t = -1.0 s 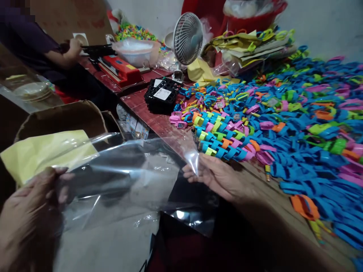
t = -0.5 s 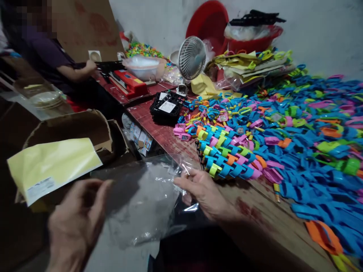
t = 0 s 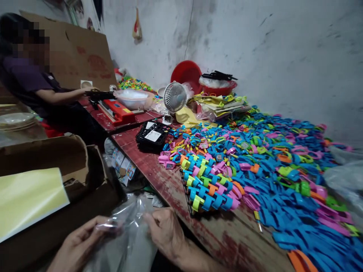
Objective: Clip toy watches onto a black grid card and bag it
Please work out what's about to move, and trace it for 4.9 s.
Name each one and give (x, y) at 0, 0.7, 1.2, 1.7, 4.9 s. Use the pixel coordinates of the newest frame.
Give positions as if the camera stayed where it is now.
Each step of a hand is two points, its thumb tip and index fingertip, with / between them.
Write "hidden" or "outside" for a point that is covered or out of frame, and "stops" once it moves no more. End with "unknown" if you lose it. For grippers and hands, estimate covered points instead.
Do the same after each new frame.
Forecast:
clear plastic bag: (128, 234) (143, 211) (177, 121) (193, 139) (197, 162)
card filled with colorful toy watches: (207, 184) (207, 184) (207, 184) (207, 184) (218, 202)
left hand: (110, 217)/(110, 220) (136, 183)/(135, 185) (154, 125)/(150, 122) (177, 140)/(176, 142) (184, 185)/(186, 183)
right hand: (146, 215)/(157, 235) (158, 169)/(152, 164) (206, 120)/(204, 122) (209, 139)/(213, 144) (225, 178)/(218, 176)

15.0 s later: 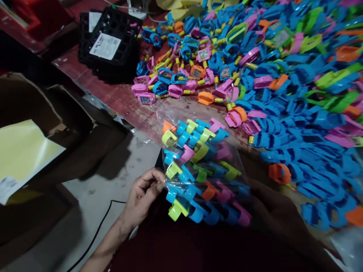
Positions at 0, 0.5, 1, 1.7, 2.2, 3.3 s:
clear plastic bag: (200, 162) (198, 160) (189, 164) (188, 164) (183, 168) hidden
card filled with colorful toy watches: (201, 172) (198, 167) (190, 170) (188, 170) (184, 173) hidden
left hand: (165, 182)/(164, 185) (164, 195)/(165, 199) unknown
right hand: (245, 192)/(234, 186) (256, 199)/(249, 211) (248, 199)/(244, 194) (244, 197)/(234, 201) (248, 197)/(254, 214) unknown

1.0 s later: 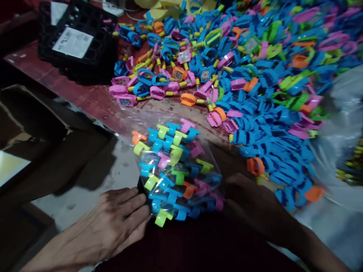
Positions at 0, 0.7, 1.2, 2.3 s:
clear plastic bag: (175, 166) (173, 167) (167, 173) hidden
card filled with colorful toy watches: (176, 172) (174, 173) (168, 178) hidden
right hand: (229, 195)/(225, 190) (226, 194)/(218, 198) (229, 194)/(234, 209) unknown

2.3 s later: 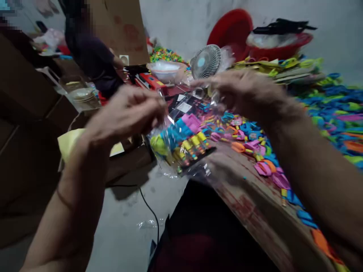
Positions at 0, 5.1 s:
clear plastic bag: (184, 132) (171, 163)
card filled with colorful toy watches: (181, 142) (166, 160)
left hand: (158, 103)/(160, 124) (175, 173)/(169, 176)

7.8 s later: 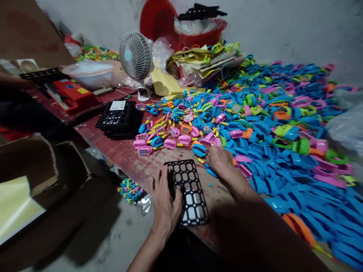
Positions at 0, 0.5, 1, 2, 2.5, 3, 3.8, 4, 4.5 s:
black grid card: (187, 193) (186, 195) (182, 197) (197, 205) (195, 199) (196, 199) (198, 199) (198, 199) (196, 203)
blue toy watch: (200, 151) (186, 148) (177, 161) (181, 169) (210, 192) (204, 192) (210, 159) (206, 163) (190, 164)
orange toy watch: (196, 148) (196, 148) (196, 148) (196, 148) (200, 151) (185, 157) (184, 160) (185, 161) (183, 165)
left hand: (176, 187)/(169, 166) (172, 179)/(165, 163) (173, 181)/(164, 165) (176, 174)/(181, 172) (182, 173)/(180, 169) (180, 170)/(180, 174) (180, 171)/(182, 174) (180, 171)/(182, 174) (179, 171)/(182, 171)
right hand: (211, 156)/(211, 156) (174, 153)/(180, 159) (171, 165)/(178, 170) (181, 173)/(186, 175) (204, 194)/(205, 199) (204, 193)/(201, 197) (200, 171)/(198, 174) (189, 166)/(189, 165) (187, 168)/(181, 167)

